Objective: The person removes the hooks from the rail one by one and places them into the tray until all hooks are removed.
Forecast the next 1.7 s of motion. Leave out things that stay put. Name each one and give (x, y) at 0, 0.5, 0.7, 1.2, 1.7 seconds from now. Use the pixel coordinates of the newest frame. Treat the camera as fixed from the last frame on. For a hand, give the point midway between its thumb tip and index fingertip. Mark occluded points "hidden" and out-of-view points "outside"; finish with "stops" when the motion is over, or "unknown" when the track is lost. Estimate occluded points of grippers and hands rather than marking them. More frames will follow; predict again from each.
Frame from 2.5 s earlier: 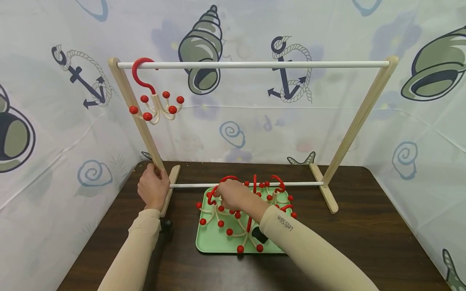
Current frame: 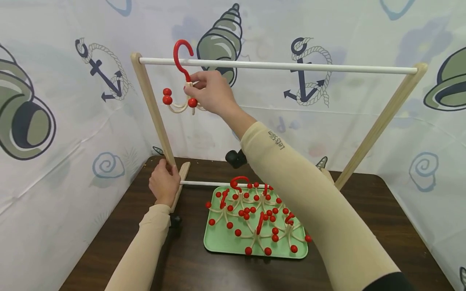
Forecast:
red and cream multi-prong hook hanger: (189, 86) (214, 116) (218, 155) (212, 235) (219, 230)
right hand: (182, 87) (207, 118) (210, 156) (205, 234) (215, 230)

